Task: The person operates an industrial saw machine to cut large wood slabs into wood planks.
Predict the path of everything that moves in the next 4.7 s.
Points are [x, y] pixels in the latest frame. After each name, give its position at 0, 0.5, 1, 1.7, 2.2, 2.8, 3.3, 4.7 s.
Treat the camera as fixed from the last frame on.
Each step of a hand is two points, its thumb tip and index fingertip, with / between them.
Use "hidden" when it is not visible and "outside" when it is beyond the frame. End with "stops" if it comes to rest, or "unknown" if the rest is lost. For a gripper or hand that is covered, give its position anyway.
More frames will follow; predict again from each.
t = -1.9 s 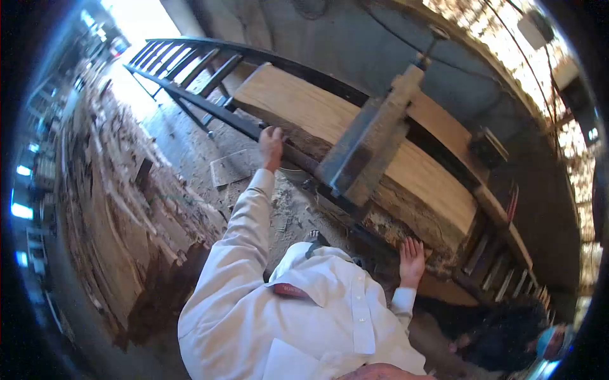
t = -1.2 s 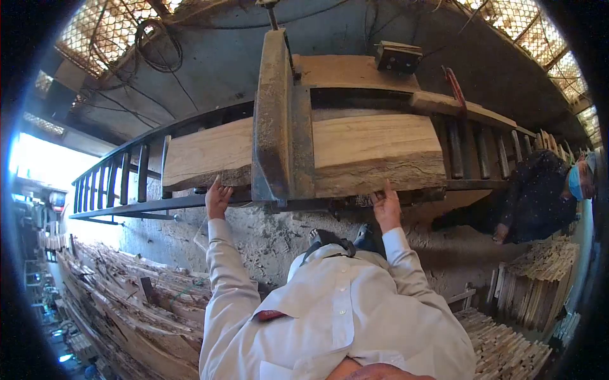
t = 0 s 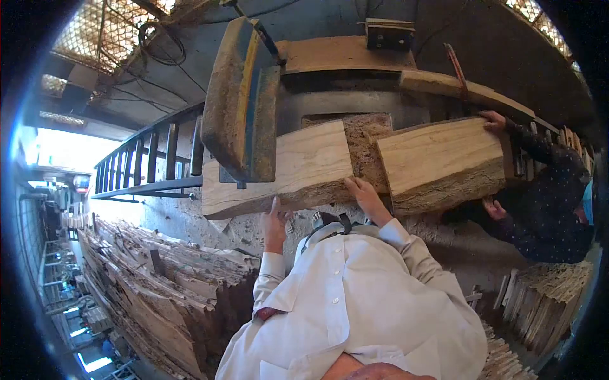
short bark-edged wood slab piece: [284, 171] [331, 162] [366, 127] [366, 123] [372, 123] [372, 122] [366, 120] [350, 125]
left hand: [276, 200]/[278, 197] [314, 194]/[316, 193] [354, 153]/[354, 155] [344, 148]/[346, 156] [343, 147]/[341, 153] [355, 158]/[341, 152] [342, 147]/[340, 156] [345, 174]/[350, 180]
right hand: [347, 181]/[346, 180] [391, 178]/[381, 177] [427, 144]/[434, 137] [409, 141]/[424, 126] [411, 144]/[425, 131] [408, 143]/[426, 128] [409, 141]/[425, 127] [402, 140]/[420, 125]

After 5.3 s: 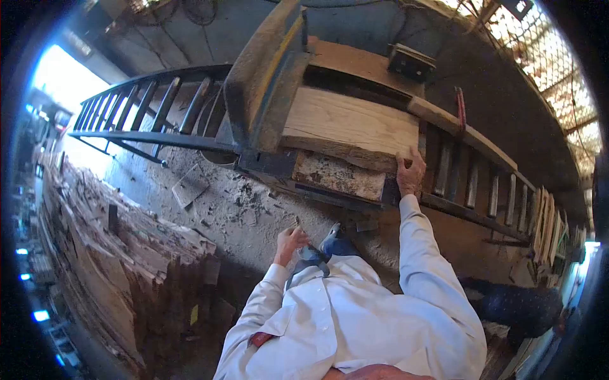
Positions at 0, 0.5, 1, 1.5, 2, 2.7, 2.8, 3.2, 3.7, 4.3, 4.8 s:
short bark-edged wood slab piece: [347, 126] [347, 127] [352, 128] [351, 130] [354, 130] [302, 127] [301, 127] [312, 128] [405, 162] [425, 185] [425, 185]
left hand: [299, 227]/[302, 232] [273, 277]/[270, 284] [278, 266]/[278, 271] [280, 269]/[277, 274] [287, 257]/[284, 260] [278, 267]/[278, 271] [277, 267]/[278, 271] [287, 280]/[287, 286] [285, 276]/[283, 280] [275, 255]/[273, 259] [283, 263]/[279, 267]
right hand: [398, 155]/[413, 148] [398, 155]/[414, 149] [398, 155]/[414, 148] [400, 154]/[415, 148] [416, 153]/[422, 150] [343, 140]/[350, 141] [334, 140]/[340, 143] [351, 139]/[351, 139] [469, 187]/[469, 186] [386, 180]/[403, 164] [339, 228]/[333, 212]

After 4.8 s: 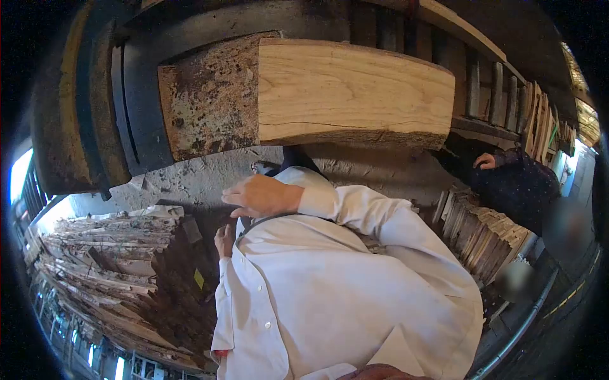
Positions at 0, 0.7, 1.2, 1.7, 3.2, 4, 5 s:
short bark-edged wood slab piece: [354, 93] [354, 93] [354, 93] [361, 96] [246, 264] stops
left hand: [228, 225]/[228, 227] [232, 210]/[230, 212] [231, 163]/[233, 162] [244, 147]/[252, 147] [294, 314]/[296, 316] [268, 284]/[275, 283] [242, 272]/[250, 269]
right hand: [236, 218]/[225, 197] [296, 149]/[306, 118] [406, 123]/[414, 113] [441, 123]/[449, 127] [268, 288]/[260, 279] [261, 200]/[268, 193] [207, 197]/[212, 188]

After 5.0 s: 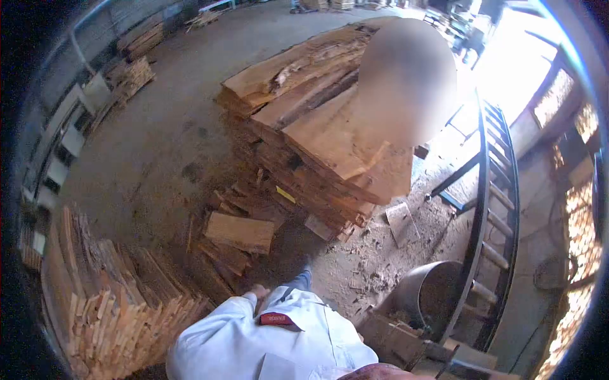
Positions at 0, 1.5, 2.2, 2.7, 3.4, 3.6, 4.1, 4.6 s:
long live-edge wood slab with holes: [350, 119] [350, 119] [397, 93] [391, 96] [393, 98] [390, 98] [387, 97] [377, 98]
left hand: [272, 292]/[265, 294] [306, 121]/[296, 122] [310, 120]/[298, 123] [319, 118]/[306, 122] [333, 126]/[321, 129] [330, 124]/[321, 129] [328, 124]/[321, 129] [325, 121]/[318, 125]
right hand: [353, 328]/[353, 332] [401, 168]/[420, 163] [421, 167]/[424, 166] [422, 168]/[422, 166] [434, 181]/[420, 168] [421, 173]/[414, 169] [402, 184]/[410, 184] [387, 196]/[382, 200]

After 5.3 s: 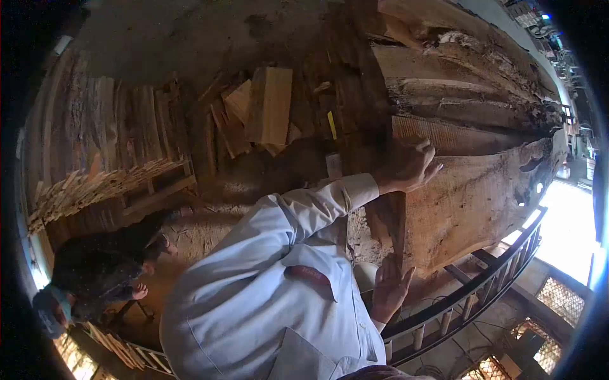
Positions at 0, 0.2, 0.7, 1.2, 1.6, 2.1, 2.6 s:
long live-edge wood slab with holes: [476, 199] [484, 202] [497, 221] [496, 243] [453, 290] [410, 327] [410, 320]
left hand: [438, 165]/[425, 158] [444, 168]/[432, 162] [440, 174]/[430, 164] [426, 207]/[419, 187] [333, 268]/[328, 238] [308, 285]/[311, 257] [300, 265]/[301, 237]
right hand: [412, 271]/[401, 257] [414, 266]/[402, 250] [415, 268]/[396, 248] [403, 290]/[394, 278] [318, 328]/[306, 317] [311, 343]/[314, 326] [314, 341]/[318, 329]

